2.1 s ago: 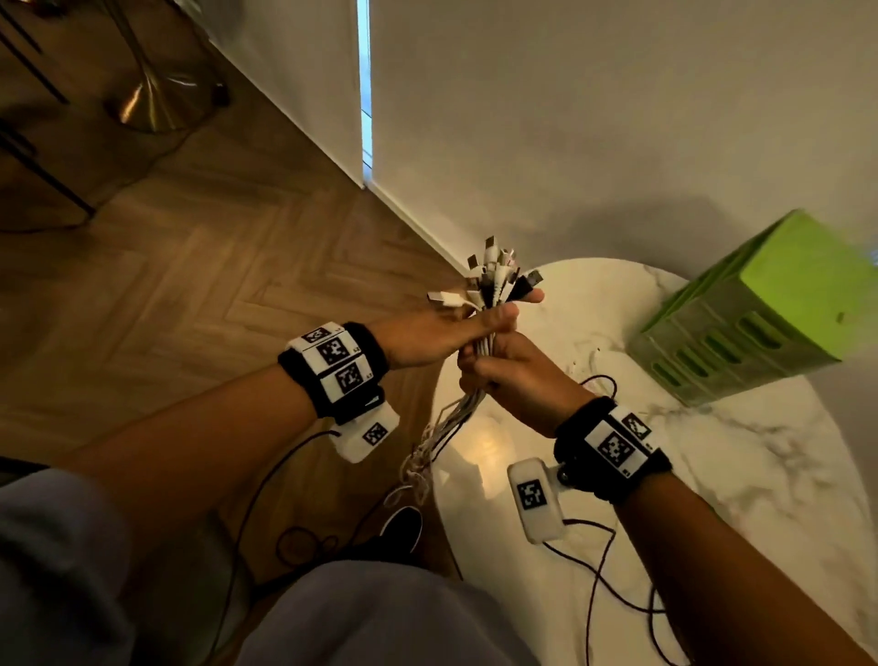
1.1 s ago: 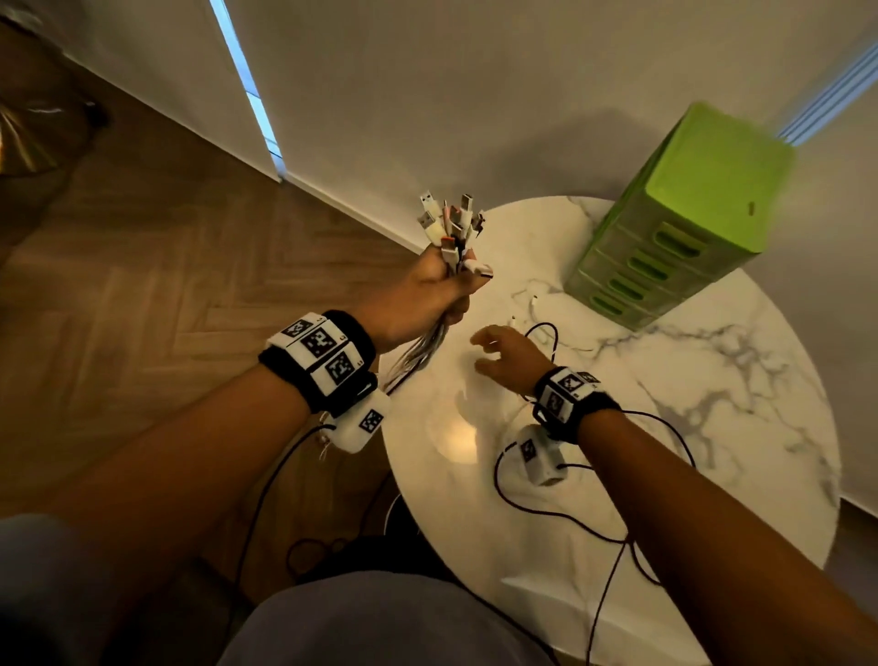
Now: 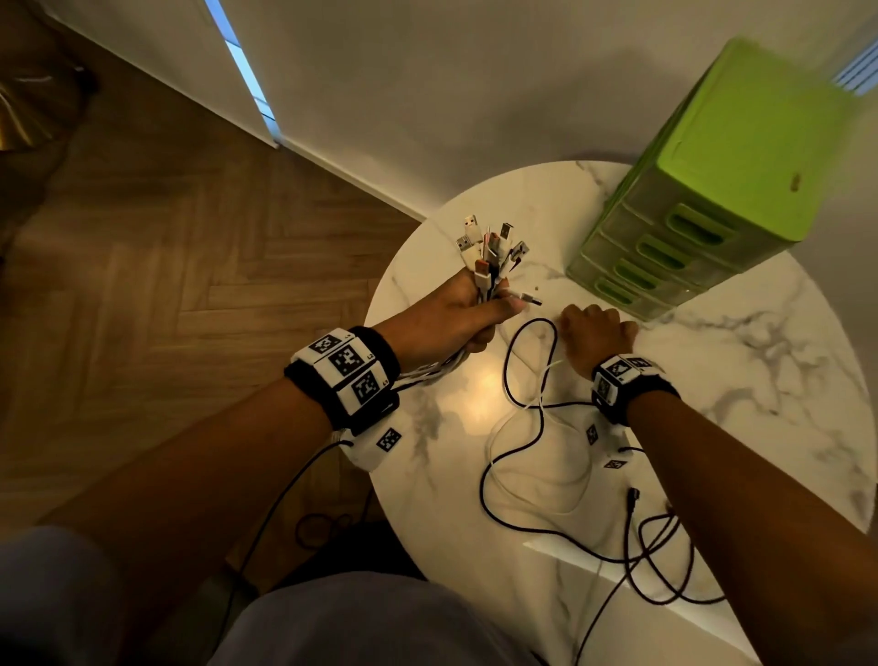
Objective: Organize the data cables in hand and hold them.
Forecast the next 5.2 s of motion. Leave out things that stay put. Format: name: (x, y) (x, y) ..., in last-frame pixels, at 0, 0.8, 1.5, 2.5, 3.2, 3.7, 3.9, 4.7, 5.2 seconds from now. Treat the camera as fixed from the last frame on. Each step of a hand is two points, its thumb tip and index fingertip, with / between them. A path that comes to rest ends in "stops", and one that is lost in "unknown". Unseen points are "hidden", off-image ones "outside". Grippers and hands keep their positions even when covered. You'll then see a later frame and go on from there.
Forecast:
bundle of mostly white data cables: (473, 316) (492, 349) (424, 296) (446, 295) (502, 307) (433, 251) (406, 239) (183, 348) (168, 331)
white data cable: (528, 426) (515, 643) outside outside (484, 578) (504, 497) (476, 462) outside outside
left hand: (516, 302)/(498, 301) (534, 305)/(525, 323) (452, 162)/(441, 204) (482, 195)/(484, 239) (547, 299)/(548, 328) (481, 215)/(479, 237) (445, 203)/(455, 209) (171, 240)/(160, 269) (193, 284)/(199, 311)
right hand: (570, 327)/(567, 323) (537, 340)/(539, 344) (503, 450)/(499, 479) (496, 436)/(509, 478) (549, 323)/(544, 345) (569, 382)/(561, 402) (569, 354)/(563, 361) (320, 396)/(325, 399) (303, 350)/(302, 326)

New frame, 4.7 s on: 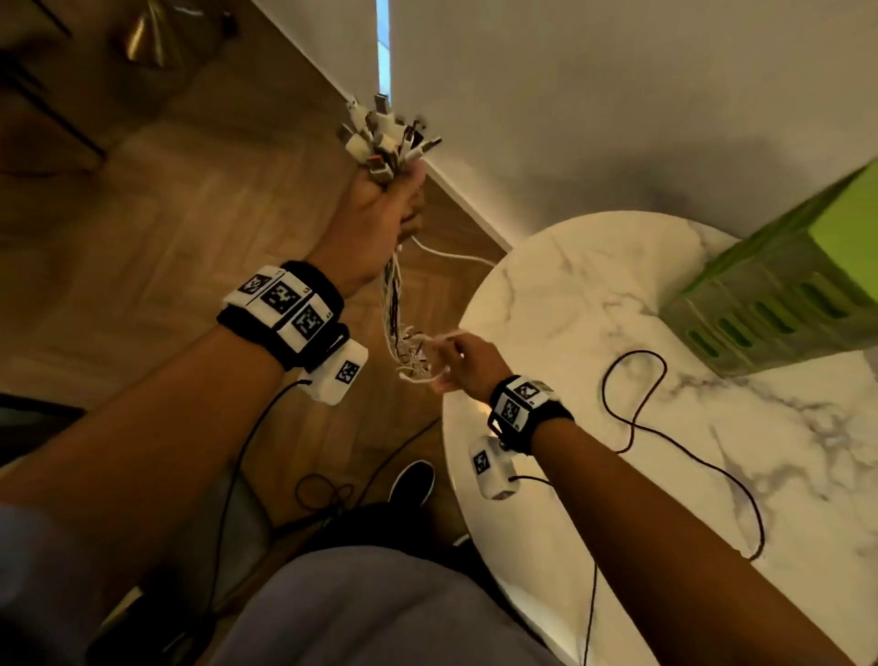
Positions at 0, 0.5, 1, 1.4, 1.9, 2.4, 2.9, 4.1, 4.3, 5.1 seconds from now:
bundle of mostly white data cables: (391, 261) (376, 244) (378, 257) (400, 249) (454, 251) (457, 216) (484, 259) (520, 308) (547, 319) (778, 458)
white data cable: (473, 260) (428, 300) (446, 257) (467, 244) hidden hidden hidden hidden hidden hidden
black data cable: (686, 450) (686, 450) (686, 450) (686, 450) (686, 450) (686, 450) (686, 450) (686, 450) (686, 450) (670, 591)
left hand: (418, 169)/(412, 189) (409, 212)/(411, 235) (411, 186)/(427, 222) (424, 164)/(413, 197) (495, 214)/(509, 208) (443, 221)/(438, 215) (423, 283)/(410, 271) (614, 217)/(586, 269) (661, 228)/(614, 267) (820, 467)/(787, 468)
right hand: (434, 350)/(433, 354) (453, 301)/(450, 281) (448, 274)/(437, 291) (449, 359)/(476, 319) (444, 241)/(431, 256) (507, 189)/(508, 191) (533, 186)/(541, 195) (456, 342)/(471, 381) (458, 373)/(476, 374) (651, 613)/(676, 596)

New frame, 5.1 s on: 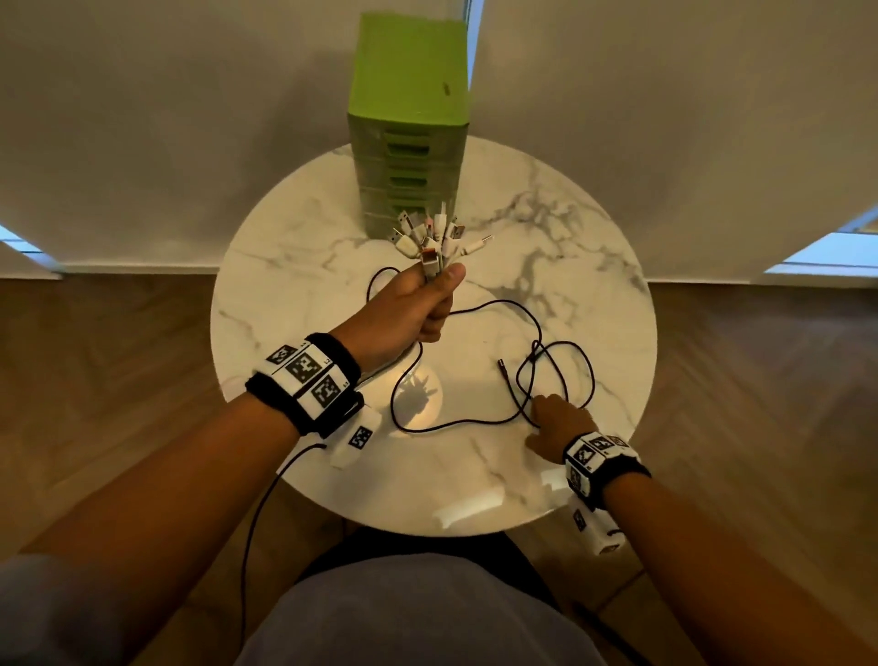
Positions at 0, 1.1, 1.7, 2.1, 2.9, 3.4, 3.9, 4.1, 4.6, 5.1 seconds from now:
bundle of mostly white data cables: (427, 288) (441, 274) (414, 282) (357, 266) (317, 265) (286, 247) (282, 227) (333, 257) (276, 238) (275, 219)
black data cable: (494, 420) (523, 310) (451, 302) (441, 315) (363, 242) (385, 305) (374, 307) (402, 298) (340, 298) (377, 261)
left hand: (454, 269)/(432, 291) (462, 252)/(458, 270) (436, 220)/(427, 247) (347, 184)/(360, 217) (325, 205)/(357, 241) (269, 176)/(291, 198) (315, 202)/(327, 244) (357, 242)/(378, 280) (280, 182)/(307, 209) (301, 198)/(318, 233)
right hand: (526, 434)/(535, 406) (577, 257)/(590, 267) (453, 287)/(451, 288) (433, 329)/(444, 362) (367, 259)/(387, 302) (367, 334)/(393, 370) (430, 308)/(450, 332) (388, 241)/(401, 276) (361, 307)/(378, 347) (416, 289)/(438, 322)

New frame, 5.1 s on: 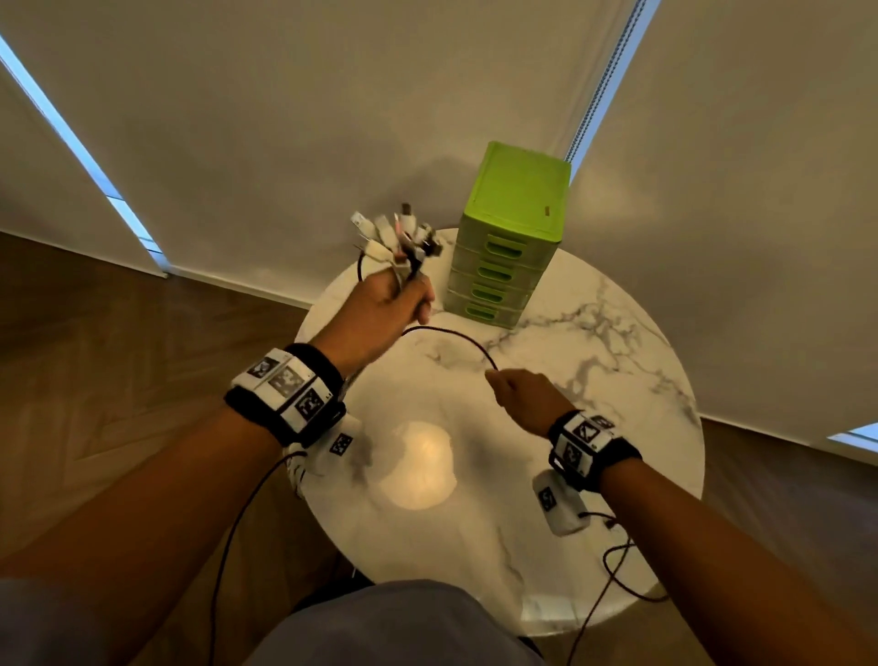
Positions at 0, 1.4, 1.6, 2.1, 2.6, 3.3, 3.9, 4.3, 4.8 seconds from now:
bundle of mostly white data cables: (398, 288) (422, 316) (406, 300) (341, 266) (343, 289) (107, 409) (130, 403) (114, 403) (113, 399)
black data cable: (473, 342) (527, 390) (462, 381) (463, 343) (453, 312) (224, 404) (193, 431) (198, 399) (172, 414)
left hand: (421, 276)/(428, 306) (458, 293)/(457, 316) (443, 269)/(450, 295) (377, 229)/(389, 237) (380, 247)/(382, 251) (83, 305)/(101, 306) (160, 350)/(185, 351) (138, 329)/(163, 345) (107, 299)/(150, 327)
right hand: (486, 370)/(497, 403) (473, 299)/(484, 333) (438, 304)/(440, 325) (504, 398)/(502, 413) (480, 322)/(475, 337) (277, 374)/(259, 381) (182, 373)/(185, 343) (190, 373)/(203, 380) (213, 414)/(219, 356)

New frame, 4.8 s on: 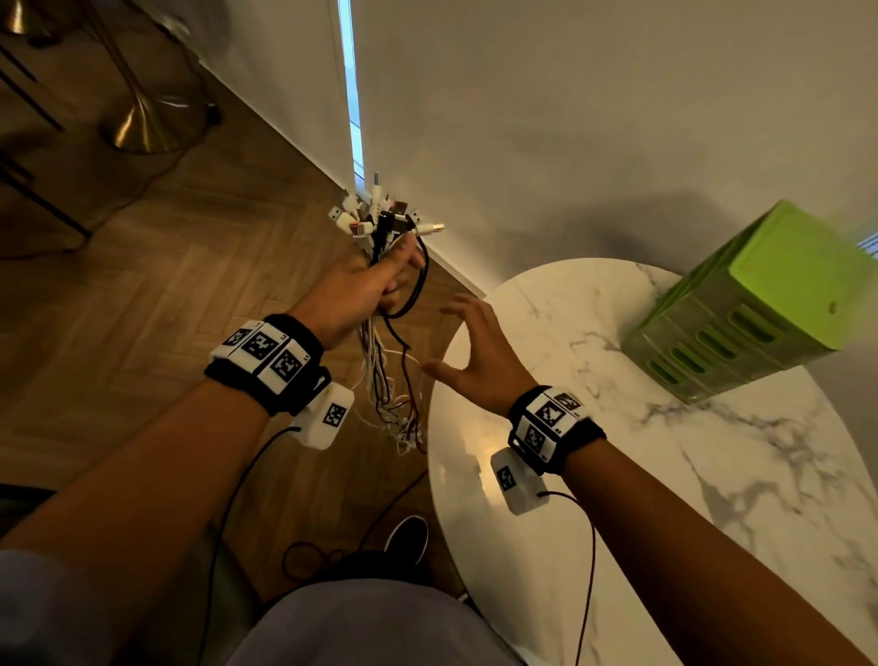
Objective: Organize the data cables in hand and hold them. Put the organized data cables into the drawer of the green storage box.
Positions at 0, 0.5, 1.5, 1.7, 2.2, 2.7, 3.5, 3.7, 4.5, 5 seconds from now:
bundle of mostly white data cables: (372, 316) (362, 297) (379, 297) (373, 294) (382, 303) (386, 293) (478, 352) (476, 372) (495, 353) (582, 416)
black data cable: (406, 350) (449, 352) (465, 290) (479, 339) (432, 393) (452, 362) (462, 410) (447, 435) (476, 341) (515, 404)
left hand: (409, 231)/(422, 267) (391, 208)/(399, 248) (400, 197)/(399, 245) (393, 192)/(394, 240) (411, 204)/(415, 255) (407, 185)/(409, 237) (498, 307)/(517, 297) (492, 417)/(494, 404) (407, 359)/(408, 337) (612, 297)/(623, 306)
right hand: (420, 361)/(440, 310) (466, 315)/(458, 334) (482, 298)/(474, 303) (470, 381)/(479, 369) (418, 304)/(416, 313) (457, 416)/(481, 373) (458, 287)/(485, 312) (483, 287)/(511, 321) (544, 281)/(574, 306) (591, 334)/(604, 345)

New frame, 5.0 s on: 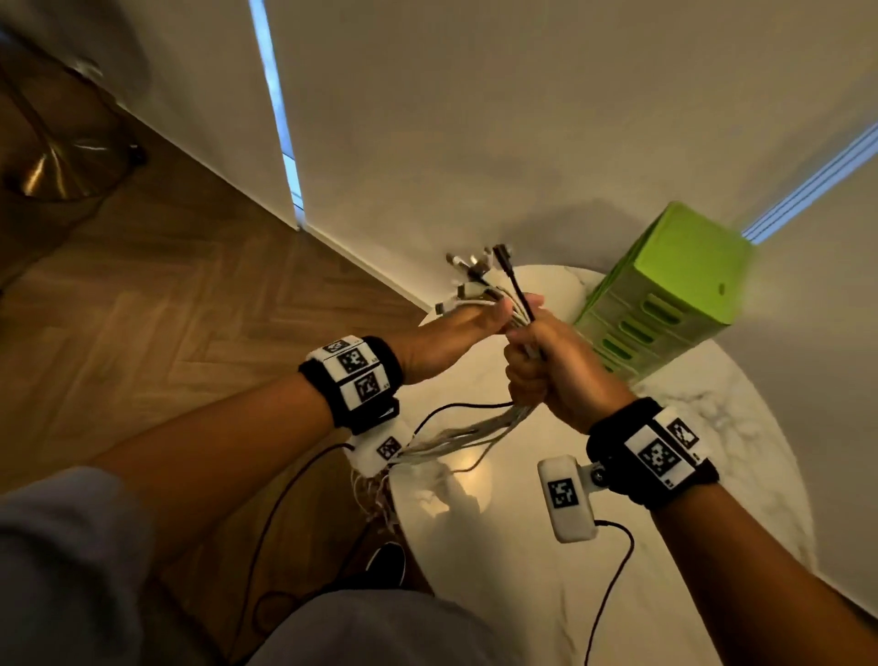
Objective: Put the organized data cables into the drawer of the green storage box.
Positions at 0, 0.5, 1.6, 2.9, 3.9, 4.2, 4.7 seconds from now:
bundle of mostly white data cables: (513, 409) (625, 422) (657, 445) (641, 452) (635, 378) (641, 395) (659, 389)
black data cable: (453, 406) (531, 431) (617, 435) hidden hidden hidden hidden
left hand: (521, 298)/(540, 306) (723, 368)/(669, 400) (595, 450)/(578, 465) (654, 419)/(627, 388) (635, 342)/(648, 343) (646, 351)/(654, 346) (645, 386)/(629, 365)
right hand: (513, 334)/(525, 343) (642, 366)/(631, 359) (738, 355)/(762, 387) (620, 438)/(592, 423) (592, 385)/(604, 382) (599, 393)/(586, 411) (638, 374)/(609, 386)

